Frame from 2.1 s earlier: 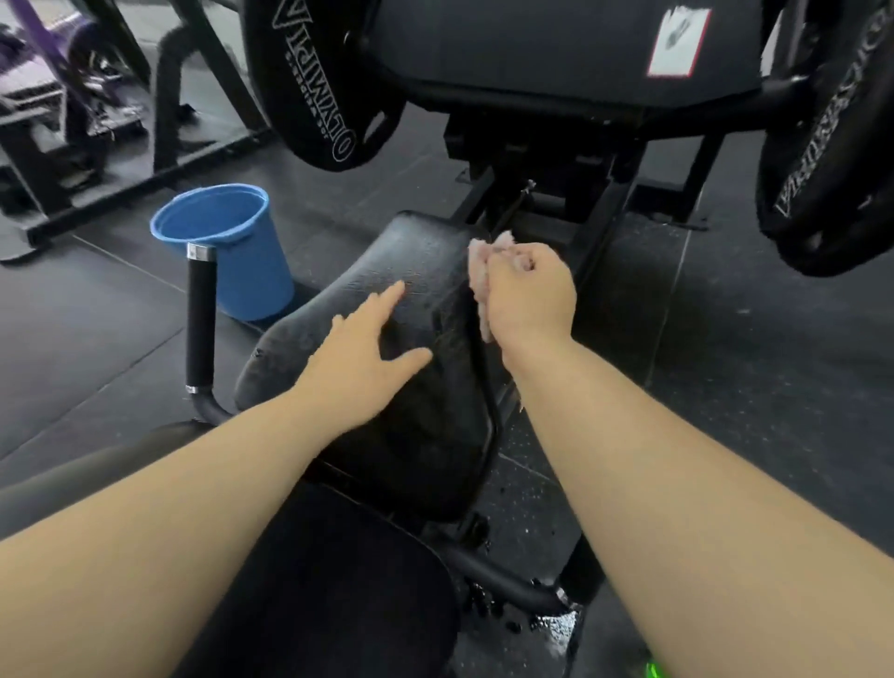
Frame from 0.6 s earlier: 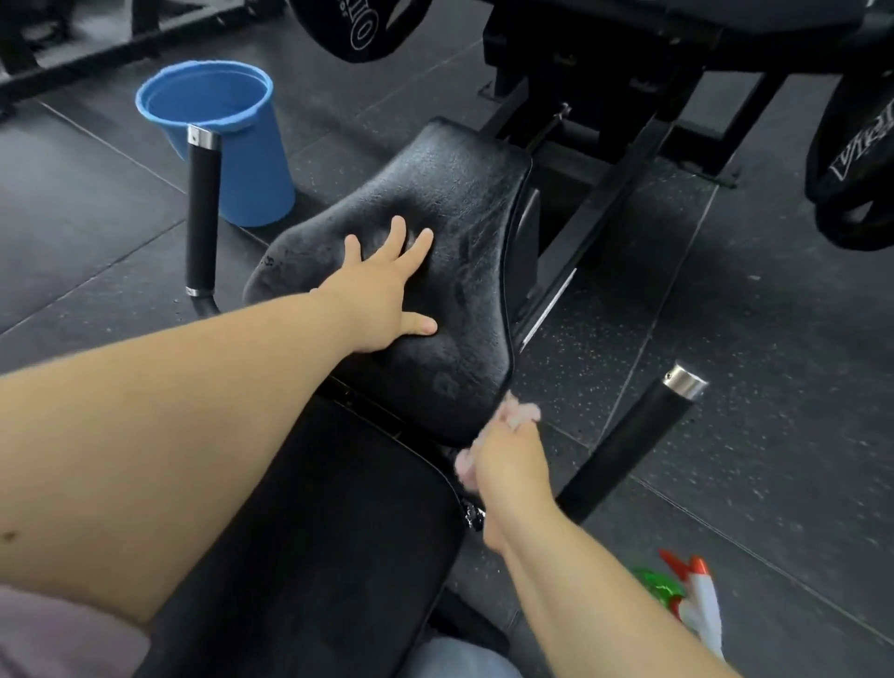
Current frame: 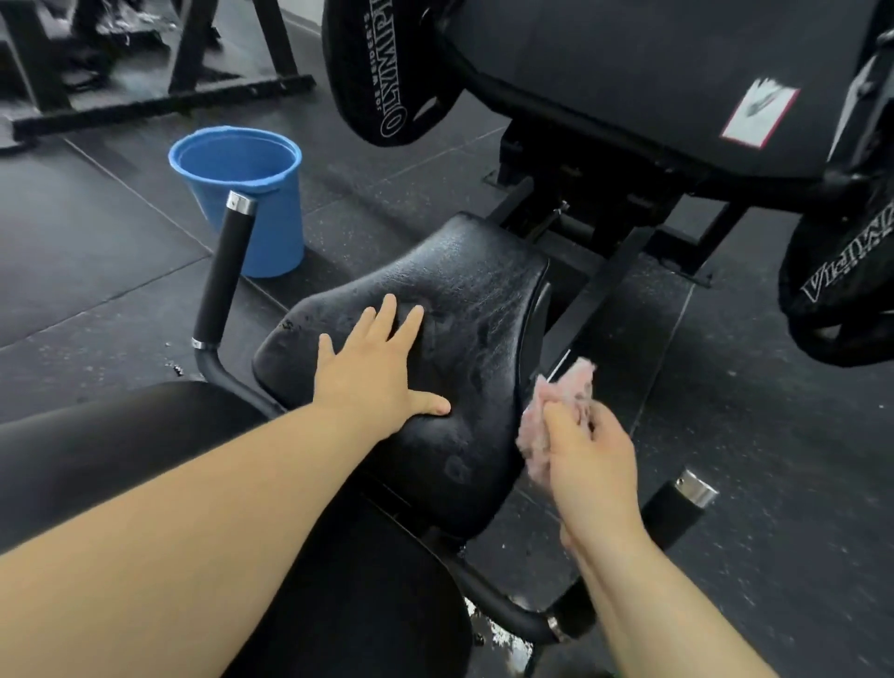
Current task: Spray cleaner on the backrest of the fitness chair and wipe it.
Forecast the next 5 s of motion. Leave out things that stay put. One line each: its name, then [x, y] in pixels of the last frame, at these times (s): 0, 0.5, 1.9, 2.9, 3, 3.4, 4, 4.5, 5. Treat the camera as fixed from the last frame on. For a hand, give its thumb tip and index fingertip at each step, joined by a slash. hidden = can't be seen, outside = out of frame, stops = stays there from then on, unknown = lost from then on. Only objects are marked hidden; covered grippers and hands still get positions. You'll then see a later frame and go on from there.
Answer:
pink cloth: [552, 417] [436, 209] [451, 289] [390, 227] [454, 214] [356, 274] [297, 324] [242, 369] [321, 284]
left hand: [452, 402]/[423, 302] [453, 396]/[420, 294] [445, 289]/[396, 248] [380, 220]/[395, 238] [428, 212]/[447, 221] [357, 265]/[343, 296] [243, 352]/[233, 332] [298, 284]/[276, 358] [320, 258]/[321, 292]
right hand: [545, 391]/[535, 405] [442, 194]/[451, 209] [502, 245]/[498, 221] [491, 250]/[483, 221] stops

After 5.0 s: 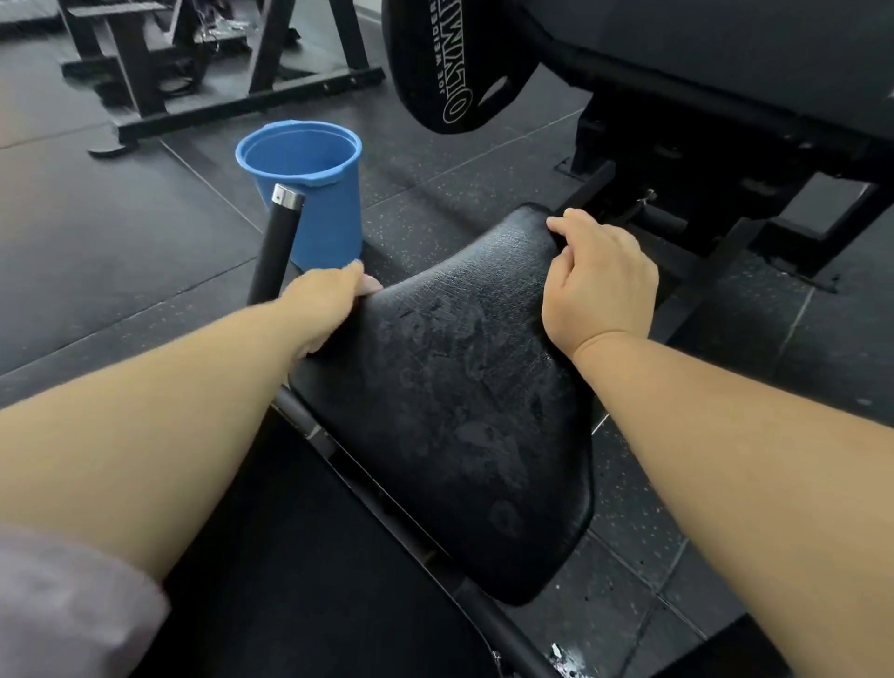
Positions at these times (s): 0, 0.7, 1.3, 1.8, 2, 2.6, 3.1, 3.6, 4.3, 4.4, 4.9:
pink cloth: [366, 285] [334, 294] [308, 302] [354, 292] [340, 257] [504, 209] [445, 260] [397, 419] [581, 529] [605, 537] [602, 498]
left hand: [364, 257]/[366, 293] [461, 232]/[434, 271] [329, 303]/[336, 337] [341, 285]/[368, 295] [361, 242]/[358, 257] [502, 201]/[492, 236] [443, 266]/[448, 261] [416, 466]/[418, 407] [572, 565]/[611, 475] [643, 613]/[650, 502] [542, 532]/[560, 425]
right hand: [570, 252]/[554, 220] [568, 251]/[552, 220] [569, 250]/[553, 220] [570, 252]/[553, 223] [572, 251]/[554, 222] [572, 251]/[555, 220] [573, 240]/[554, 208] [514, 400]/[511, 340] [645, 494]/[602, 469] [660, 499]/[605, 469] [605, 501]/[587, 459]

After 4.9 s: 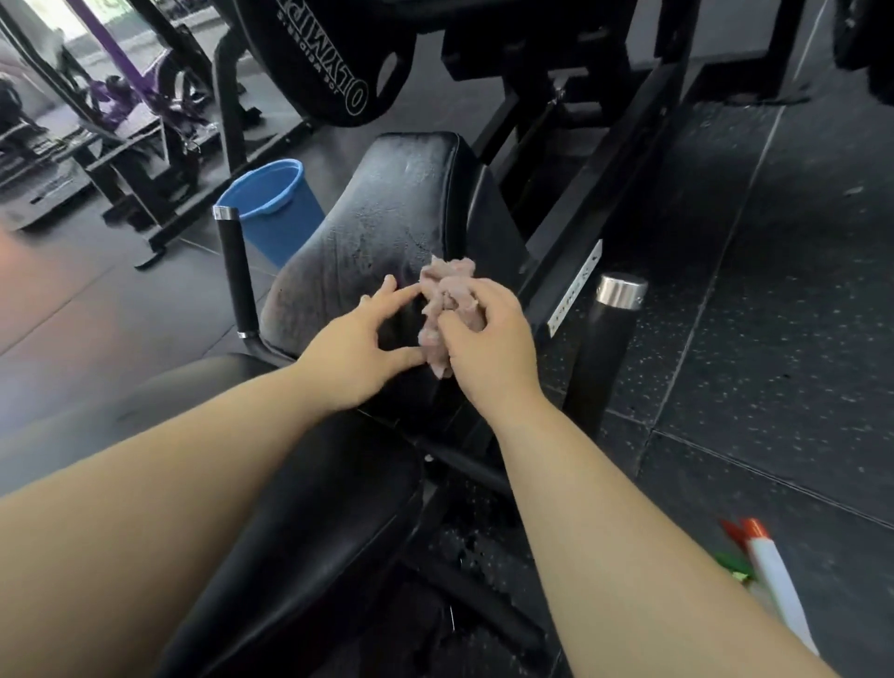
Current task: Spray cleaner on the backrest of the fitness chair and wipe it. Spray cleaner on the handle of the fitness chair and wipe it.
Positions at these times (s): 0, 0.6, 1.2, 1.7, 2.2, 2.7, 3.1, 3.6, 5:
pink cloth: [447, 308] [470, 395] [339, 283] [267, 287] [335, 315] [465, 368] [650, 520] [630, 519] hidden
green spray bottle: [757, 580] [757, 580] [757, 580] [757, 580] [757, 580] [757, 580] [757, 580] [731, 611] hidden
left hand: [432, 357]/[424, 278] [422, 355]/[414, 289] [365, 275]/[376, 261] [269, 259]/[294, 274] [266, 264]/[263, 285] [476, 374]/[487, 377] [673, 554]/[649, 531] [653, 545]/[639, 528] unknown
right hand: [440, 304]/[432, 286] [479, 331]/[437, 353] [358, 242]/[319, 238] [349, 297]/[359, 283] [343, 297]/[352, 285] [564, 441]/[578, 439] [705, 645]/[740, 484] [728, 622]/[711, 544] unknown

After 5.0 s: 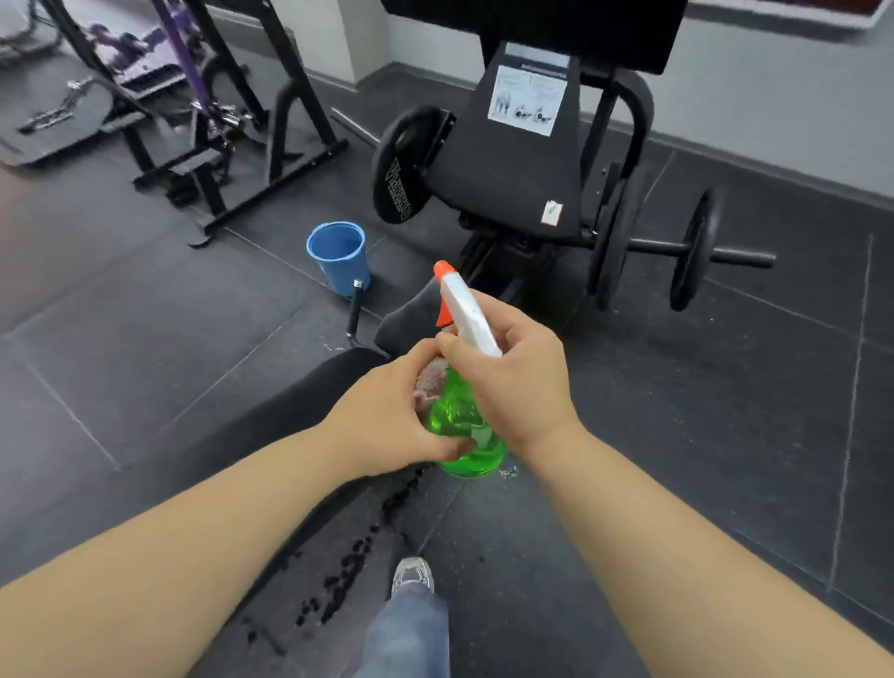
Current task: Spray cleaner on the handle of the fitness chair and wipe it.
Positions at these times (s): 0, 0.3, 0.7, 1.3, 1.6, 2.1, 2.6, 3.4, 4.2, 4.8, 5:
pink cloth: [430, 387] [342, 511] outside outside outside outside [52, 204] [258, 299] [322, 341] stops
green spray bottle: [467, 405] [426, 565] [130, 654] outside outside outside [78, 277] [231, 365] [308, 418] stops
left hand: [478, 448]/[476, 349] [392, 575]/[385, 488] outside/[36, 559] outside outside outside [43, 213]/[68, 207] [248, 303]/[262, 306] [317, 346]/[324, 344] stops
right hand: [447, 340]/[445, 294] [369, 453]/[356, 468] [51, 532]/[70, 525] outside outside outside [75, 227]/[85, 219] [248, 342]/[256, 342] [327, 388]/[322, 389] [321, 386]/[315, 389] [328, 391]/[322, 392]

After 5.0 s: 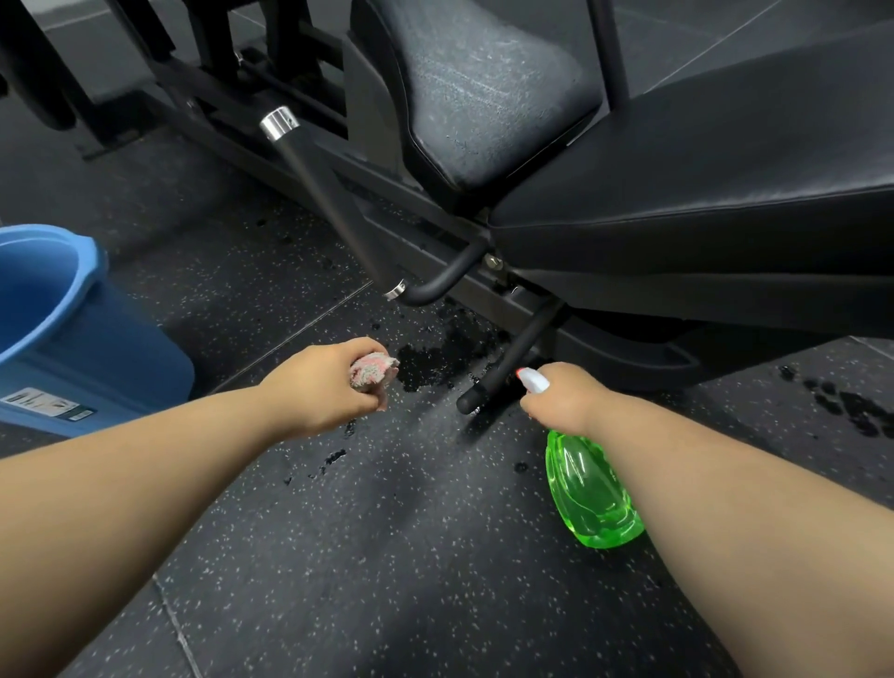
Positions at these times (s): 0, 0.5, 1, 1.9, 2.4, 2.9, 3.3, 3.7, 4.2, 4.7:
pink cloth: [373, 373] [350, 349] [326, 349] [460, 377] [537, 375] [464, 357] [469, 368] [468, 377] [431, 392] [433, 362]
green spray bottle: [587, 475] [495, 406] [418, 360] [575, 418] [611, 431] stops
left hand: [381, 398]/[391, 368] [366, 374]/[368, 343] [332, 376]/[343, 341] [456, 396]/[465, 388] [522, 373]/[558, 371] [446, 344]/[457, 341] [435, 321]/[443, 344] [435, 349]/[400, 358] [398, 397]/[390, 373] [367, 342]/[388, 343]
right hand: [528, 396]/[542, 398] [447, 320]/[453, 322] [360, 269]/[366, 272] [557, 374]/[571, 333] [631, 363]/[633, 338] [497, 368]/[491, 358] [464, 381]/[447, 350] [491, 381]/[471, 349] [483, 383]/[497, 369] [478, 350]/[458, 328]

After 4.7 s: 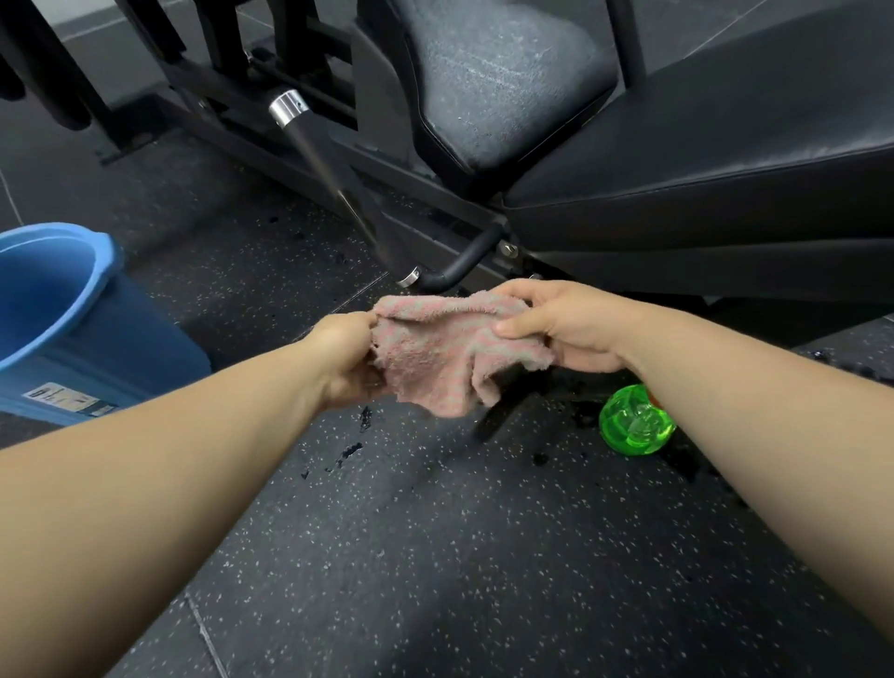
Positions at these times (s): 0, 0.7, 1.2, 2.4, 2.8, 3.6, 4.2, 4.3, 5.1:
pink cloth: [450, 350] [456, 389] [464, 341] [561, 320] [505, 380] [494, 392] [540, 332] [542, 335] [529, 370]
left hand: [382, 331]/[403, 331] [402, 377]/[392, 392] [436, 328]/[477, 317] [430, 304]/[402, 284] [414, 306]/[393, 290] [413, 302]/[393, 283] [417, 301]/[397, 285] [416, 302]/[395, 287] [424, 305]/[399, 283]
right hand: [495, 335]/[475, 313] [496, 356]/[499, 362] [450, 352]/[428, 338] [568, 310]/[578, 296] [521, 375]/[511, 367] [508, 395]/[482, 382] [519, 338]/[509, 333] [508, 349]/[499, 350] [535, 350]/[524, 335]

